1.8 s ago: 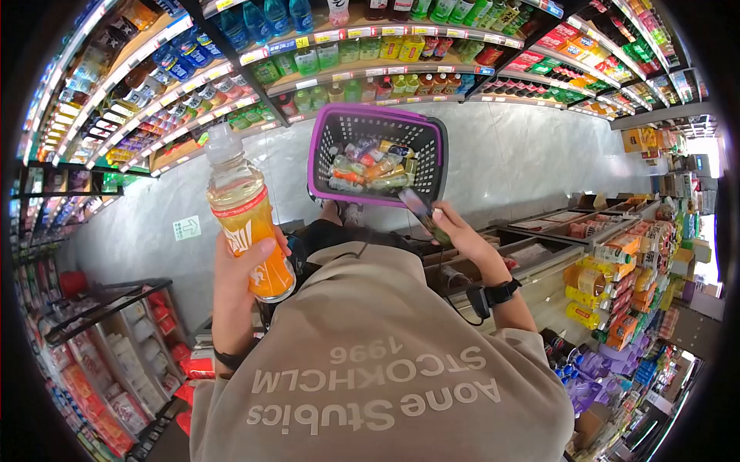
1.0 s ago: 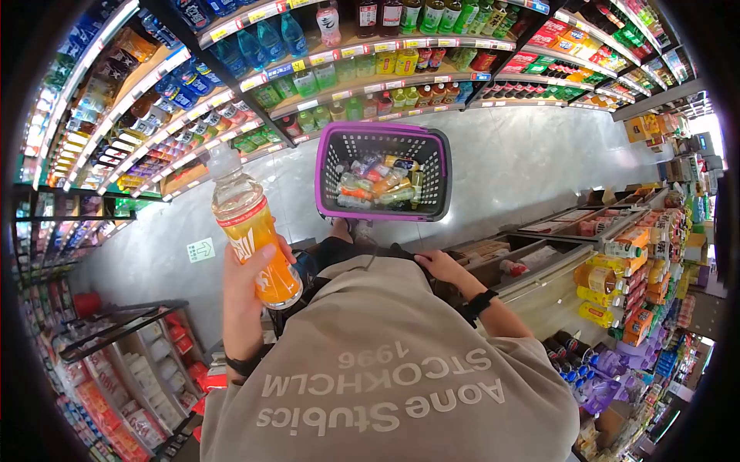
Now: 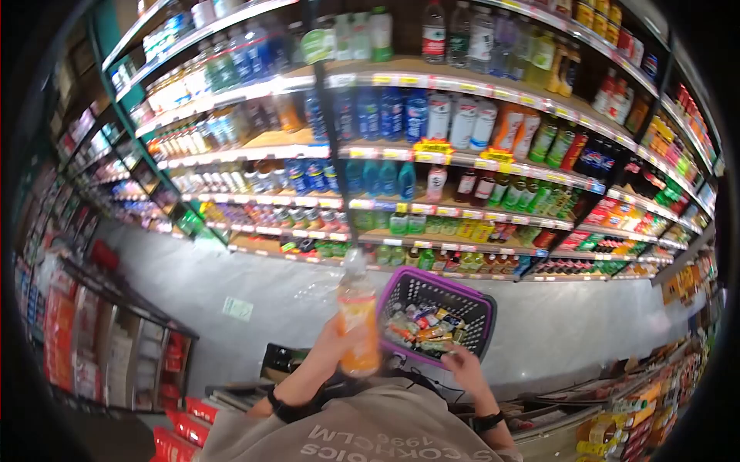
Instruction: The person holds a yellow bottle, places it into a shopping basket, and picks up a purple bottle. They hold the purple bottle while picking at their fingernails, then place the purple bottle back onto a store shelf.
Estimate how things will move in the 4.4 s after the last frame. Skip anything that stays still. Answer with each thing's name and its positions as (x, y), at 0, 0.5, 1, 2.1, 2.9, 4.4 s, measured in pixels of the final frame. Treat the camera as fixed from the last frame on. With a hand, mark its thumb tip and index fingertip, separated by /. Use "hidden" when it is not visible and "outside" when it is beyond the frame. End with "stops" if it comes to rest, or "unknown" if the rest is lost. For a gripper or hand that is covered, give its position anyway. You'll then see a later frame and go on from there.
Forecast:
orange drink bottle with white cap: (357, 318) (488, 321) (463, 323) (373, 304) (417, 311) (528, 314)
left hand: (367, 332)/(367, 318) (365, 432)/(410, 405) (382, 352)/(401, 329) (377, 304)/(380, 301) (237, 336)/(267, 334) (315, 349)/(332, 345)
right hand: (445, 361)/(447, 348) (504, 343)/(481, 328) (477, 344)/(458, 329) (420, 338)/(410, 315) (436, 313)/(405, 316) (549, 331)/(554, 270)

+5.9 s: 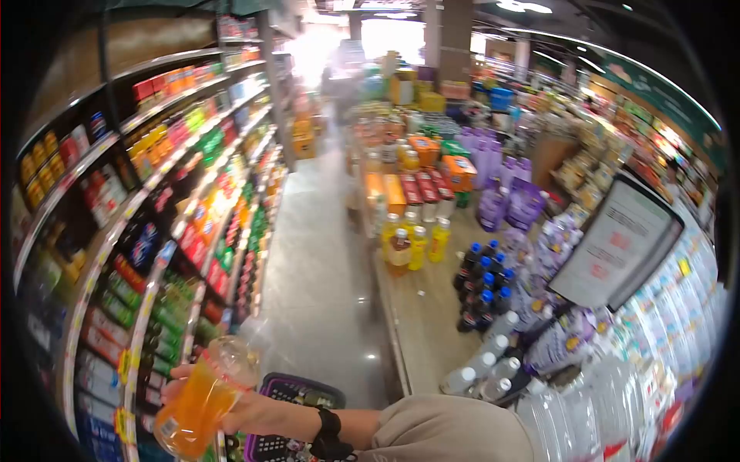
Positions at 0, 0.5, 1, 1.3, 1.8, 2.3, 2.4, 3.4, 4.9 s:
orange drink bottle with white cap: hidden hidden hidden (199, 450) outside outside outside outside outside

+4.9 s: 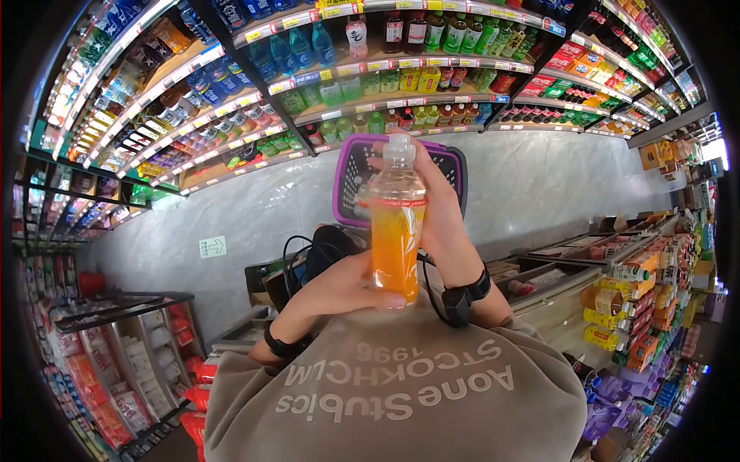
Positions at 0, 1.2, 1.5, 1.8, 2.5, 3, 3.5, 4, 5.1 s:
orange drink bottle with white cap: (397, 225) (383, 208) (363, 204) (348, 173) (410, 164) (376, 209) (361, 228) (304, 156) (167, 42)
left hand: (402, 305)/(409, 261) (370, 255)/(379, 228) (335, 243)/(368, 224) (333, 239)/(345, 192) (337, 255)/(354, 243) (304, 225)/(292, 186) (308, 224)/(297, 185) (329, 206)/(323, 162) (182, 44)/(176, 42)
right hand: (424, 151)/(393, 137) (404, 189)/(397, 142) (393, 197)/(398, 136) (405, 192)/(391, 133) (419, 193)/(390, 157) (396, 248)/(377, 194) (388, 265)/(368, 205) (319, 190)/(313, 131) (443, 222)/(442, 222)

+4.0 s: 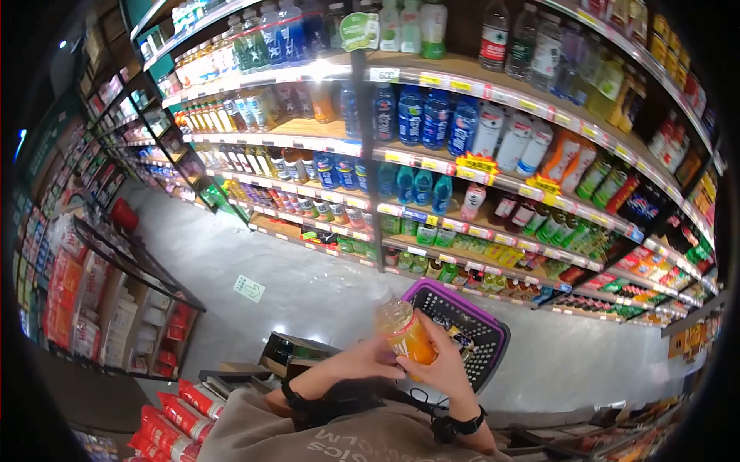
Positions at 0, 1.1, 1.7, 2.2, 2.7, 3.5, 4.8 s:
orange drink bottle with white cap: (406, 335) (318, 110) (330, 109) stops
left hand: (401, 374)/(411, 334) (330, 121)/(325, 114) (336, 124)/(329, 114) (329, 140)/(321, 129) (385, 287)/(391, 285) (412, 302)/(406, 293) (411, 301)/(405, 296)
right hand: (400, 360)/(419, 313) (465, 387)/(464, 387) (416, 344)/(416, 347) (444, 370)/(441, 372) (438, 362)/(436, 365) (433, 360)/(431, 363) (431, 341)/(438, 344)

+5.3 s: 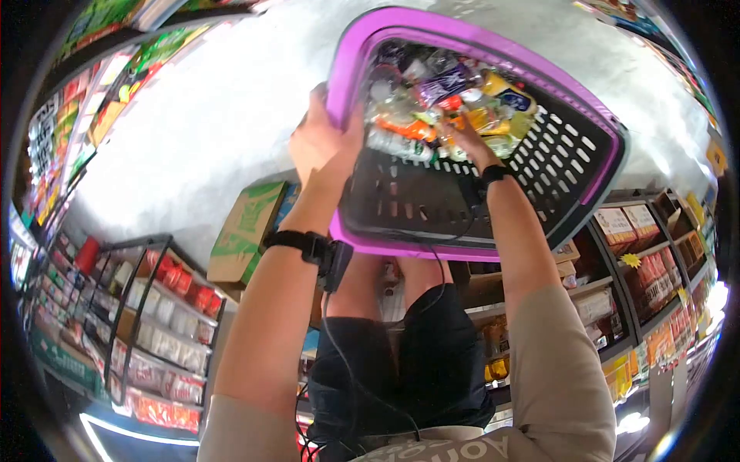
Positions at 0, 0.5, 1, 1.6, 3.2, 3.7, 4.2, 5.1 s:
orange drink bottle with white cap: (468, 121) (467, 126) (474, 156) (535, 255) outside outside outside outside
left hand: (355, 108)/(324, 92) (363, 104)/(332, 86) (367, 114)/(335, 99) (286, 311)/(280, 290) outside outside unknown
right hand: (441, 124)/(453, 115) (449, 119)/(458, 119) (462, 168)/(458, 167) (506, 260)/(509, 242) outside outside unknown

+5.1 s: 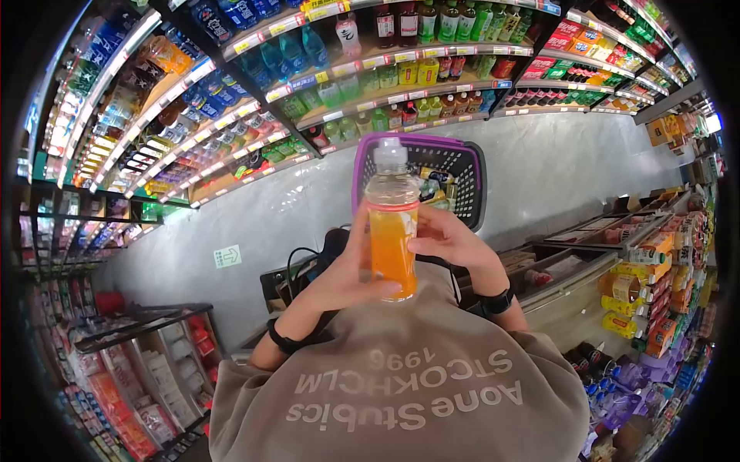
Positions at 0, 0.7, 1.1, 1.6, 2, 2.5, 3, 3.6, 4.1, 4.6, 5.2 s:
orange drink bottle with white cap: (392, 225) (388, 242) (394, 244) (390, 244) (400, 247) (400, 248) (398, 245) (403, 242) (402, 244) (399, 245) (390, 240)
left hand: (401, 284)/(371, 201) (404, 271)/(396, 225) (406, 275)/(400, 229) (405, 278)/(397, 227) (411, 283)/(402, 228) (412, 280)/(403, 224) (412, 280)/(400, 224) (416, 277)/(406, 222) (414, 275)/(406, 231) (413, 276)/(405, 233) (401, 272)/(392, 223)
right hand: (409, 248)/(395, 206) (411, 249)/(406, 236) (415, 256)/(416, 251) (413, 258)/(412, 242) (415, 247)/(400, 206) (428, 210)/(393, 195) (425, 202)/(391, 195) (432, 199)/(396, 190) (429, 201)/(397, 193) (426, 203)/(394, 196) (409, 213)/(392, 196)

